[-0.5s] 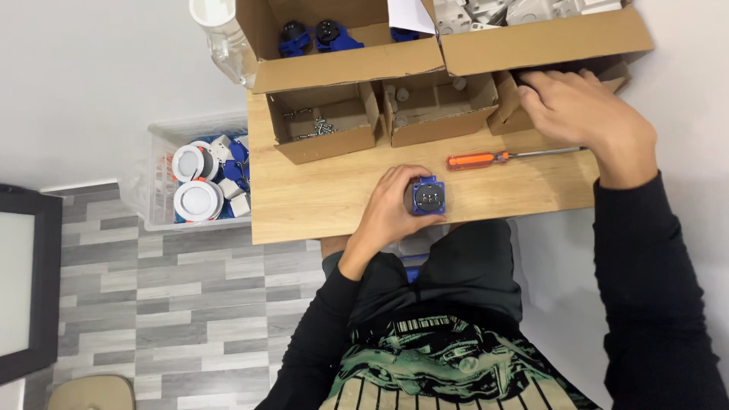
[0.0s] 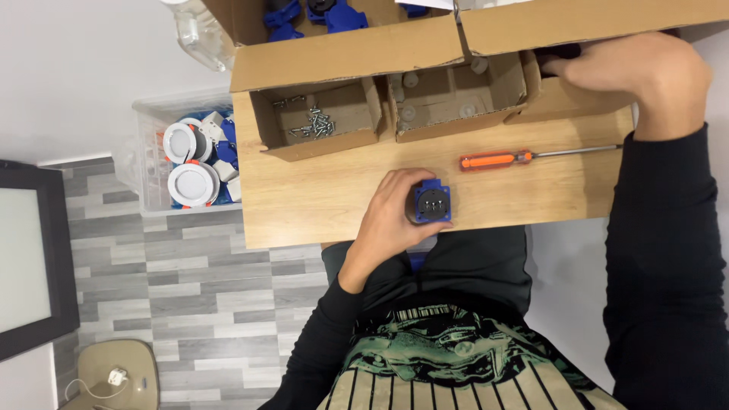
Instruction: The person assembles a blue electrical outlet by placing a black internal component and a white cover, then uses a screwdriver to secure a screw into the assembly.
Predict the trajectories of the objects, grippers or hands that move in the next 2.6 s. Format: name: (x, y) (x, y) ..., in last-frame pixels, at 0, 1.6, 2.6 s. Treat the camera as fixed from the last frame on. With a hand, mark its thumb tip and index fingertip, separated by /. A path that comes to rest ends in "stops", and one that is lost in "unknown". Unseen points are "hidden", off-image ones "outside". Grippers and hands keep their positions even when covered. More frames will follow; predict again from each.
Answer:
left hand: (451, 227)/(433, 180) (456, 225)/(435, 178) (427, 214)/(434, 217)

